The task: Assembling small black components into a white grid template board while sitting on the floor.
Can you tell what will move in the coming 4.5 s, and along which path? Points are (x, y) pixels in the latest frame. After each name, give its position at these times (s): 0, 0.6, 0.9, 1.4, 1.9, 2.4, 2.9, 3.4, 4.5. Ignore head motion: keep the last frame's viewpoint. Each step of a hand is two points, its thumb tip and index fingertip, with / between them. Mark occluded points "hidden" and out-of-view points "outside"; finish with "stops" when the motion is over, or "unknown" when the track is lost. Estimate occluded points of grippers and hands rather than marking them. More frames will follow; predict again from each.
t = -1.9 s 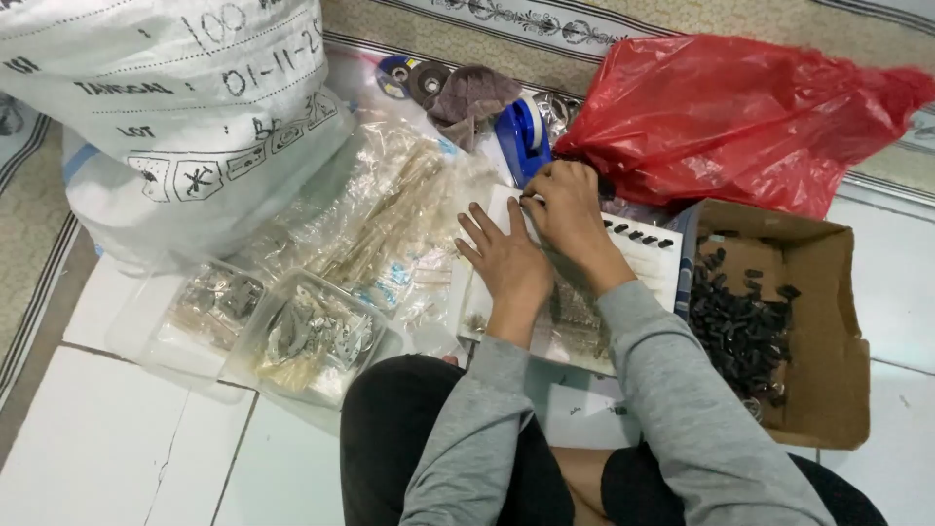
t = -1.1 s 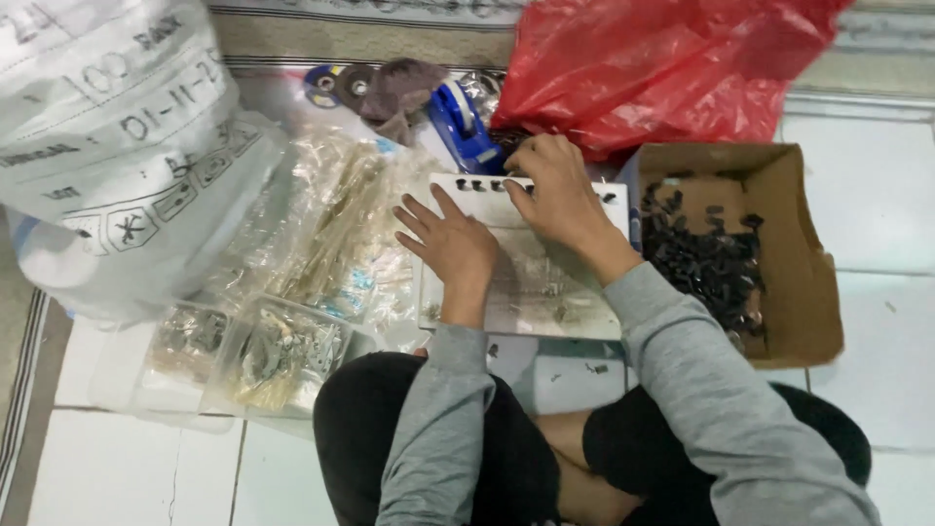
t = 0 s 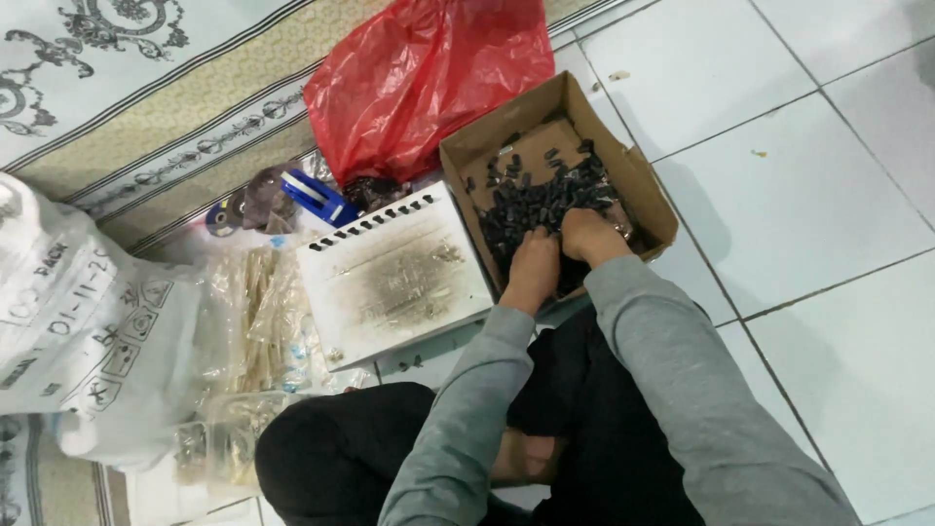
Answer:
small black component: hidden hidden hidden (494, 231) (403, 238) (402, 236) (403, 241) (405, 240) (442, 213)
left hand: (548, 253)/(551, 249) (554, 249)/(555, 246) (549, 251)/(552, 248) (494, 236)/(490, 226) (389, 245)/(388, 234) (383, 238)/(384, 229) (385, 241)/(386, 233) (384, 239)/(385, 231) (418, 254)/(412, 224)
right hand: (574, 239)/(573, 244) (573, 237)/(574, 248) (571, 238)/(572, 251) (518, 213)/(517, 210) (398, 237)/(394, 239) (395, 229)/(394, 233) (397, 240)/(392, 243) (402, 238)/(396, 240) (432, 213)/(431, 209)

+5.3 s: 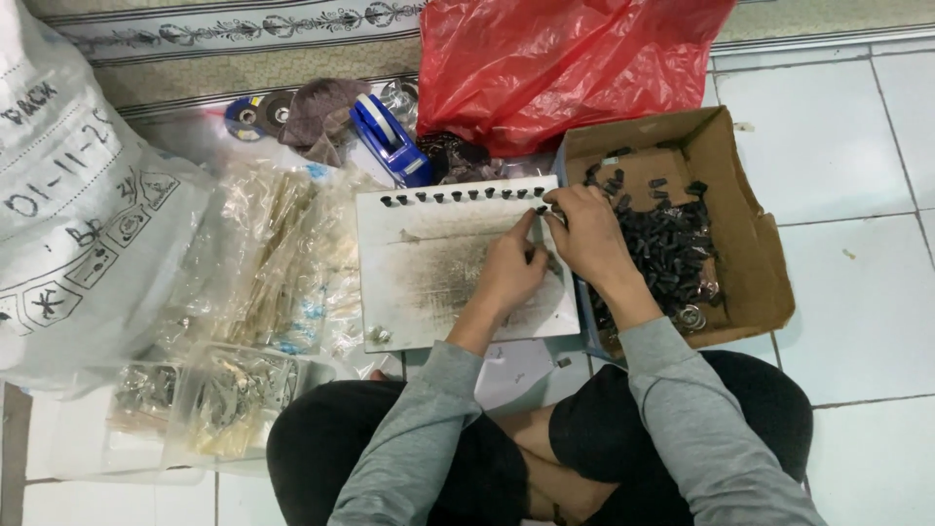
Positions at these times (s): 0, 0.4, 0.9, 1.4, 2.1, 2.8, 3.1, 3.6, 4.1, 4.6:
small black component: hidden hidden hidden hidden hidden (648, 254) (568, 263) (486, 243) (499, 236) (496, 239)
left hand: (544, 251)/(535, 213) (578, 263)/(574, 259) (622, 274)/(624, 275) (638, 271)/(638, 265) (629, 275)/(633, 271) (649, 264)/(649, 251) (574, 273)/(572, 256) (489, 250)/(487, 238) (490, 243)/(491, 231) (485, 244)/(487, 231)
right hand: (550, 215)/(545, 201) (630, 232)/(633, 216) (645, 283)/(638, 285) (643, 265)/(636, 273) (645, 275)/(644, 280) (664, 252)/(650, 242) (607, 262)/(597, 247) (507, 237)/(502, 235) stops

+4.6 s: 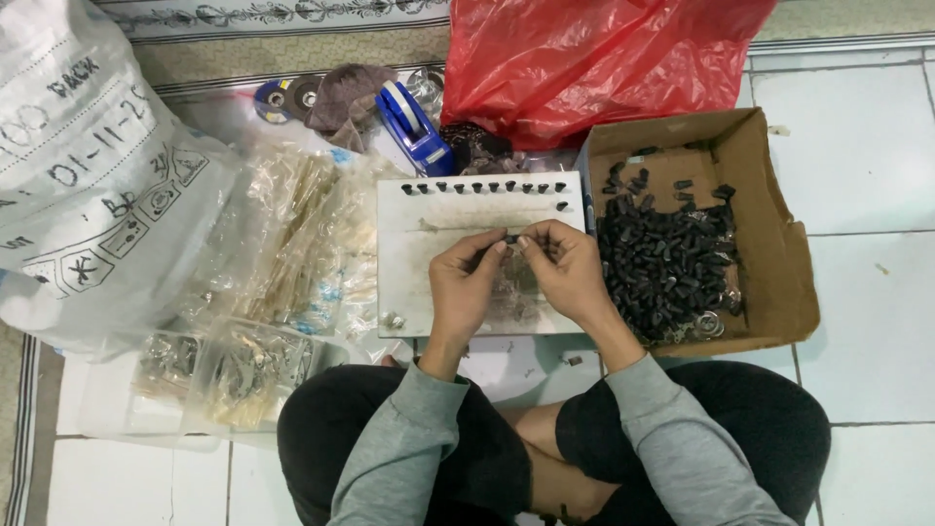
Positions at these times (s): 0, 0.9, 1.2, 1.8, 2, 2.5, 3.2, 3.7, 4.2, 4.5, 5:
small black component: (511, 238) (516, 238) (551, 200) (542, 204) stops
left hand: (499, 243)/(502, 229) (509, 242)/(512, 230) (532, 245)/(522, 210) (542, 243)/(532, 208) (541, 245)/(530, 207) (538, 247)/(524, 211) (645, 275)/(648, 278) (644, 276)/(648, 273) (646, 268)/(648, 266) (643, 267)/(647, 259) (655, 265)/(656, 266)
right hand: (524, 237)/(518, 241) (521, 240)/(518, 235) (560, 202)/(559, 199) (549, 208)/(551, 205) (548, 212)/(549, 201) (553, 205)/(555, 195) (669, 282)/(663, 272) (683, 272)/(675, 279) (685, 264)/(683, 281) (681, 262)/(679, 278) (691, 257)/(682, 269)

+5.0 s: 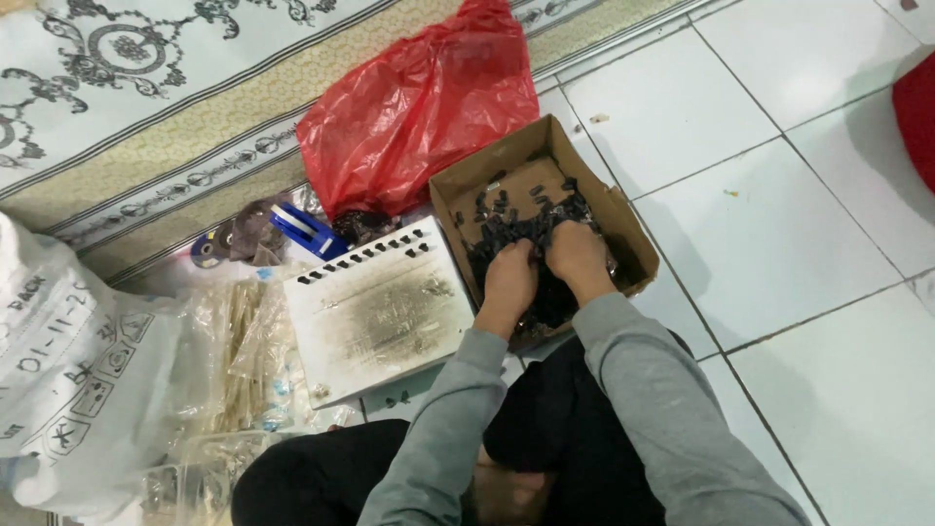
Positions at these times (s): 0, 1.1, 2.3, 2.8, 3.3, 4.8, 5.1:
small black component: hidden (392, 285) (394, 288) (395, 292) (392, 261) (398, 254) (398, 254)
left hand: (526, 262)/(528, 263) (387, 289)/(391, 281) (386, 292)/(389, 281) (393, 294)/(393, 284) (381, 289)/(373, 266) (405, 292)/(383, 262) (407, 287)/(402, 270)
right hand: (560, 244)/(559, 256) (403, 276)/(400, 281) (396, 289)/(388, 287) (397, 290)/(390, 292) (395, 258)/(392, 258) (402, 255)/(396, 246) (441, 238)/(436, 226)

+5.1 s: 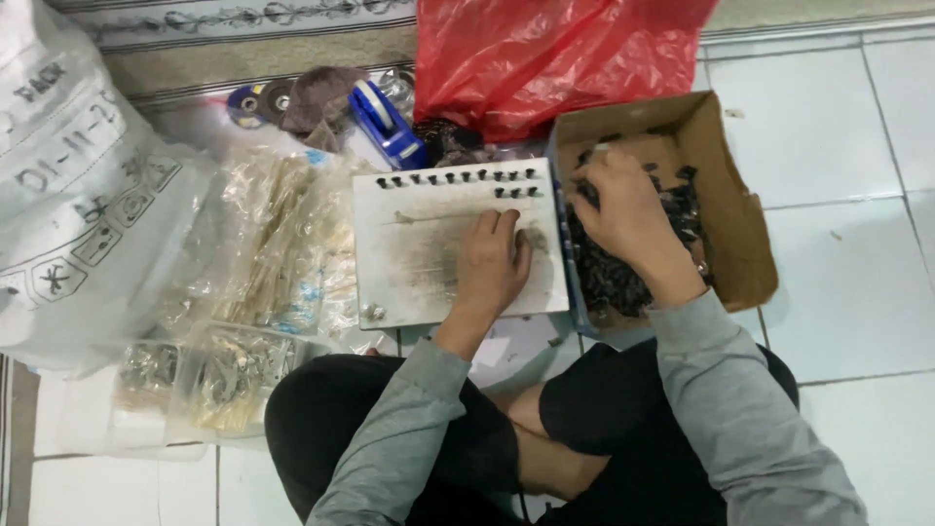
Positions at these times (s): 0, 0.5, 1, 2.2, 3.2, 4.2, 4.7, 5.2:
left hand: (518, 236)/(518, 215) (627, 264)/(627, 266) (627, 261)/(625, 256) (637, 244)/(639, 242) (474, 225)/(488, 217) (493, 229)/(501, 222) stops
right hand: (573, 193)/(571, 178) (658, 263)/(655, 251) (655, 257)/(643, 255) (663, 242)/(654, 244) (507, 224)/(500, 229) (511, 232)/(504, 238) stops

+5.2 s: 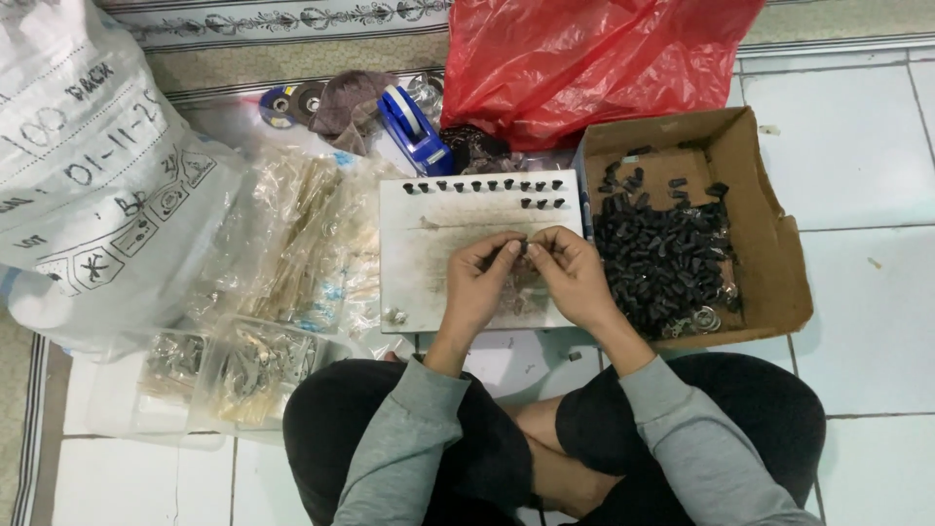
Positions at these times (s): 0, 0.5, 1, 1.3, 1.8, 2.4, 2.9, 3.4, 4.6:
small black component: (524, 241) (518, 210) (510, 204) stops
left hand: (516, 239)/(525, 232) (504, 249)/(495, 216) (504, 252)/(490, 211) (508, 250)/(492, 210) (508, 244)/(499, 218) (628, 253)/(631, 254) (643, 249)/(641, 256) (639, 260)/(644, 256) (575, 260)/(573, 244)
right hand: (531, 245)/(526, 249) (522, 213)/(524, 207) (513, 207)/(517, 201) (512, 211)/(514, 201) (565, 192)/(571, 182) (666, 260)/(659, 250) (680, 263)/(671, 254) (672, 256)/(663, 248) (638, 247)/(628, 242)

